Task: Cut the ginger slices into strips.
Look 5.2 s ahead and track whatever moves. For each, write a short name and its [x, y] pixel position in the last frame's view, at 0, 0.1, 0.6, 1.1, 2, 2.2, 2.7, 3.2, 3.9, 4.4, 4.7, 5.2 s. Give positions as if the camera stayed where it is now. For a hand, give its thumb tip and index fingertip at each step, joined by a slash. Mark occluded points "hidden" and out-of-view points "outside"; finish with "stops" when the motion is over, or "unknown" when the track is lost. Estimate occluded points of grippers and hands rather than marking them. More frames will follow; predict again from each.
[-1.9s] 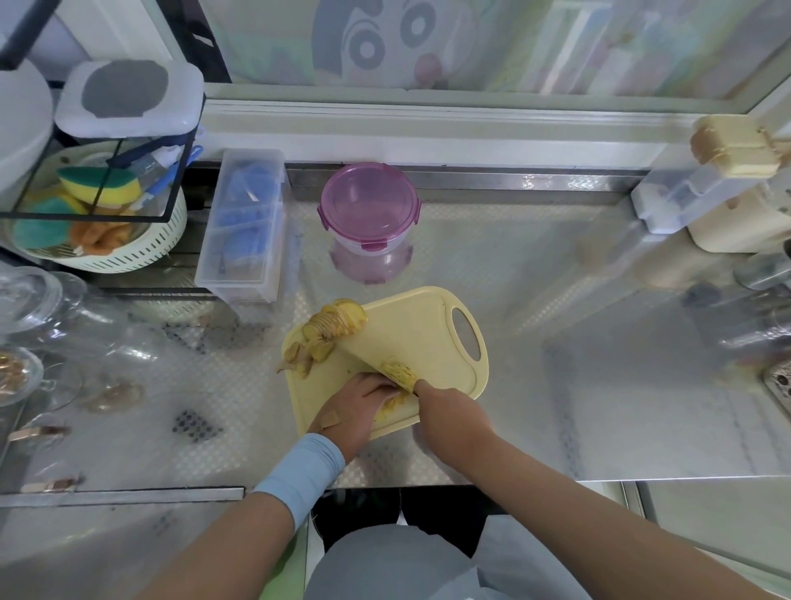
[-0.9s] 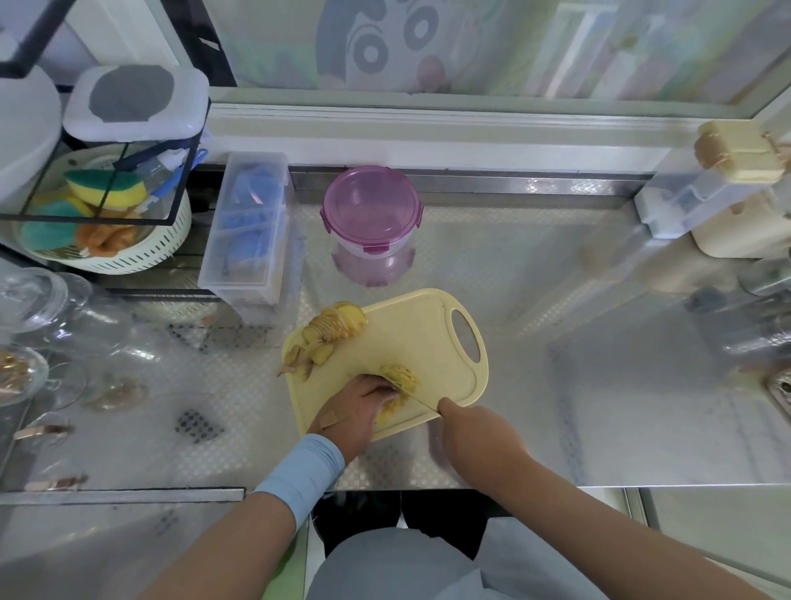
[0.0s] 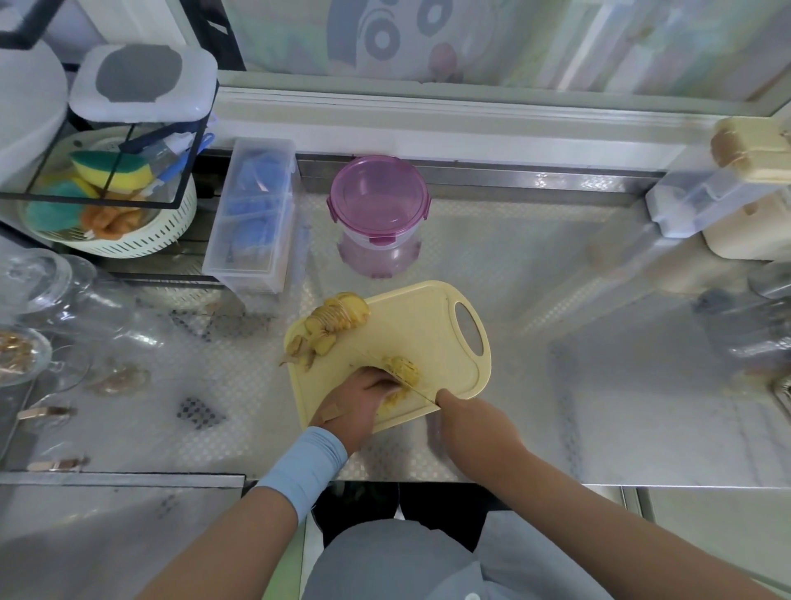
kitchen knife: [412, 388] [405, 384] [400, 379] [388, 371] [385, 370] [386, 371] [396, 382] [405, 385] [406, 387] [392, 377] [400, 385] [393, 379]
left hand: [376, 412]/[401, 390] [376, 408]/[402, 387] [379, 397]/[398, 389] [381, 392]/[398, 385] [373, 416]/[391, 395] [377, 413]/[393, 394] [380, 405]/[394, 392] [382, 393]/[393, 394] stops
right hand: [456, 417]/[451, 416] [452, 416]/[445, 414] [450, 415]/[444, 412] [441, 409]/[432, 402] [436, 409]/[428, 399] [439, 410]/[429, 402] [442, 415]/[440, 412] [449, 413]/[447, 412] [444, 415]/[447, 415] [440, 411]/[435, 405] stops

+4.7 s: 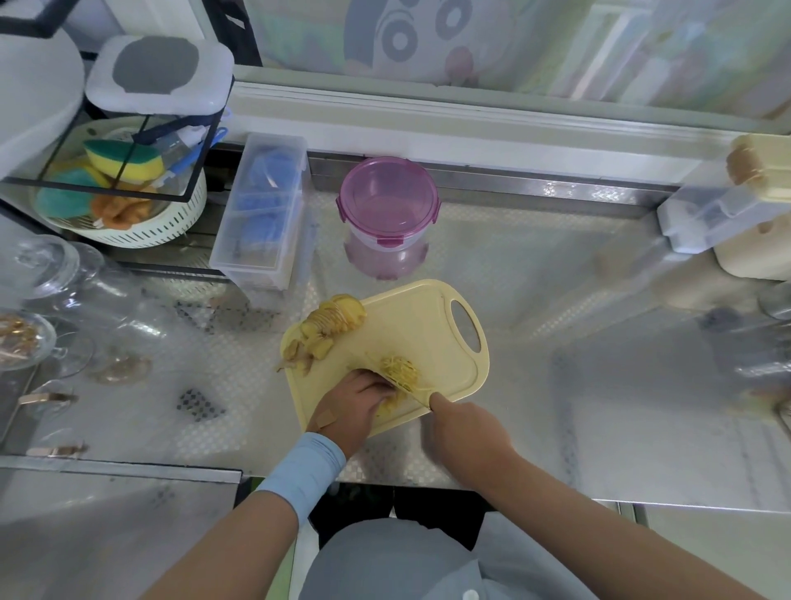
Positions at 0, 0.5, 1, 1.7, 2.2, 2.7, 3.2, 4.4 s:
kitchen knife: [402, 388] [395, 382] [385, 376] [388, 384] [404, 392] [384, 383] [375, 375] [389, 387]
right hand: [441, 415]/[436, 416] [440, 417]/[436, 412] [434, 413]/[427, 407] [434, 416]/[430, 412] [437, 420]/[440, 417] [433, 416]/[427, 408] [424, 413]/[416, 403] [433, 424]/[428, 415]

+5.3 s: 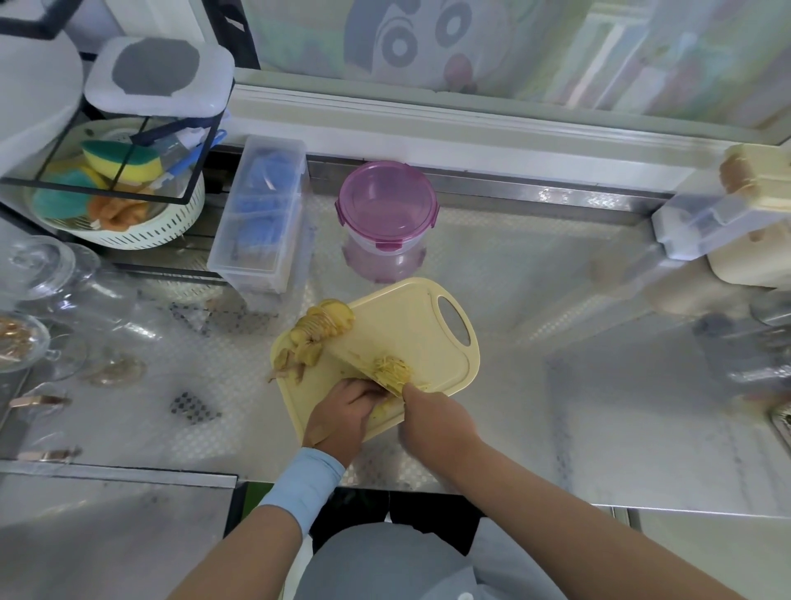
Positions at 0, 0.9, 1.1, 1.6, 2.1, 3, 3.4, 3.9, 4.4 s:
kitchen knife: [376, 381] [389, 392] [403, 403] [386, 392] [368, 379] [375, 382] [373, 379] [375, 384] [381, 392]
right hand: [424, 420]/[414, 412] [427, 424]/[425, 418] [432, 424]/[429, 420] [426, 424]/[425, 418] [416, 416]/[408, 408] [421, 416]/[413, 409] [422, 416]/[415, 407] [419, 416]/[415, 406] [426, 423]/[420, 415]

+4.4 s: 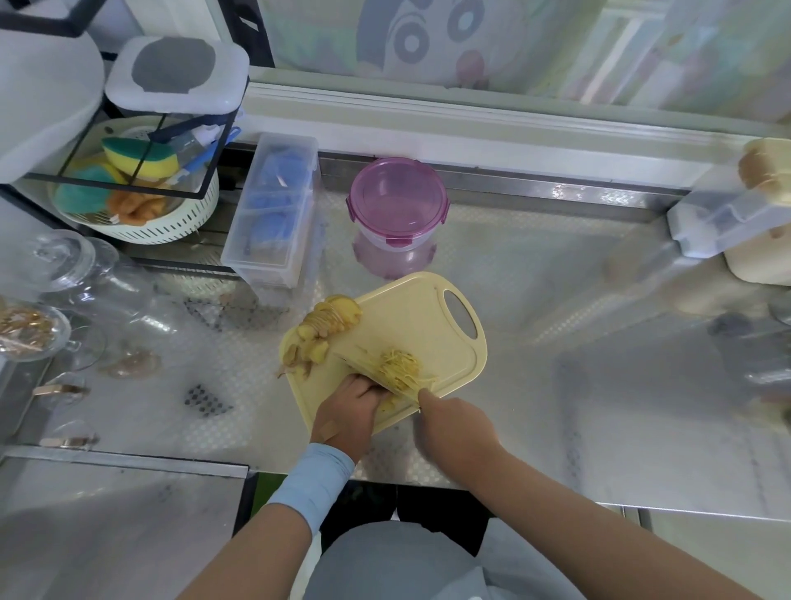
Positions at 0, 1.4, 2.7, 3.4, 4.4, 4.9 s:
kitchen knife: [389, 387] [379, 380] [382, 382] [373, 377] [399, 396] [382, 384]
right hand: [434, 419]/[428, 410] [427, 413]/[419, 405] [429, 413]/[422, 406] [421, 410]/[413, 402] [431, 423]/[432, 418] [426, 416]/[420, 410]

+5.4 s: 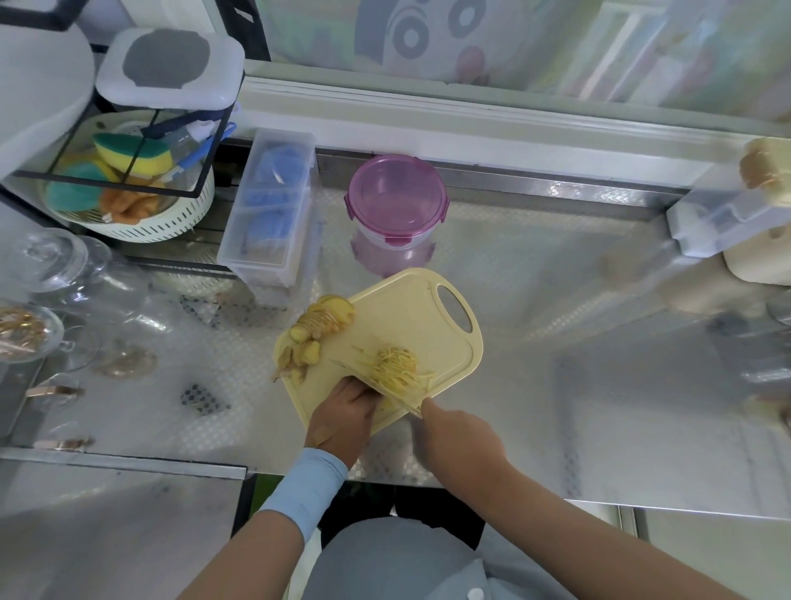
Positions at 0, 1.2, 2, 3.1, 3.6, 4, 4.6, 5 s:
kitchen knife: [394, 397] [390, 394] [380, 386] [386, 388] [374, 381] [384, 391] [388, 393] [374, 382]
right hand: [428, 424]/[425, 410] [424, 420]/[424, 411] [423, 416]/[418, 408] [425, 419]/[424, 412] [416, 412]/[409, 405] [421, 418]/[418, 412] [424, 417]/[421, 412] [419, 413]/[413, 406]

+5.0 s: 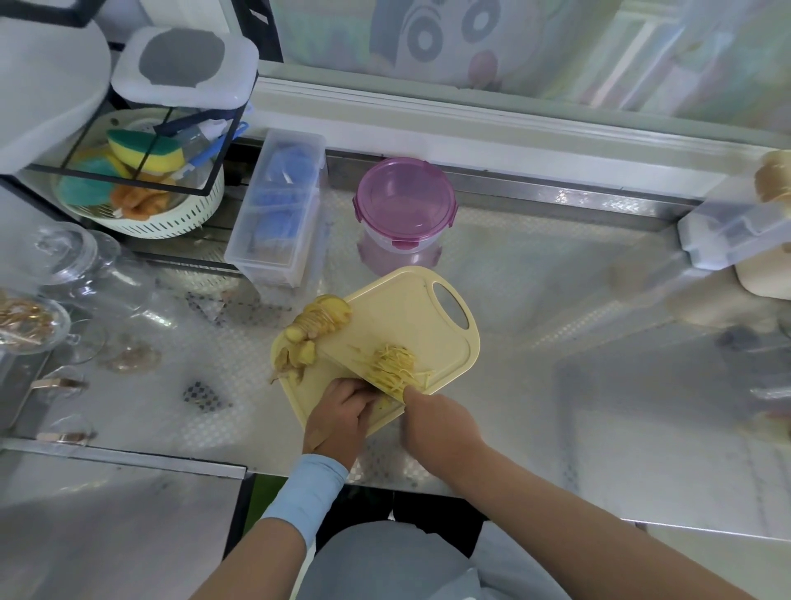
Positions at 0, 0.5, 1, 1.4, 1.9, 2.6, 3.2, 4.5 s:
kitchen knife: [377, 386] [385, 394] [395, 401] [368, 381] [375, 389] [370, 388] [381, 396] [384, 398]

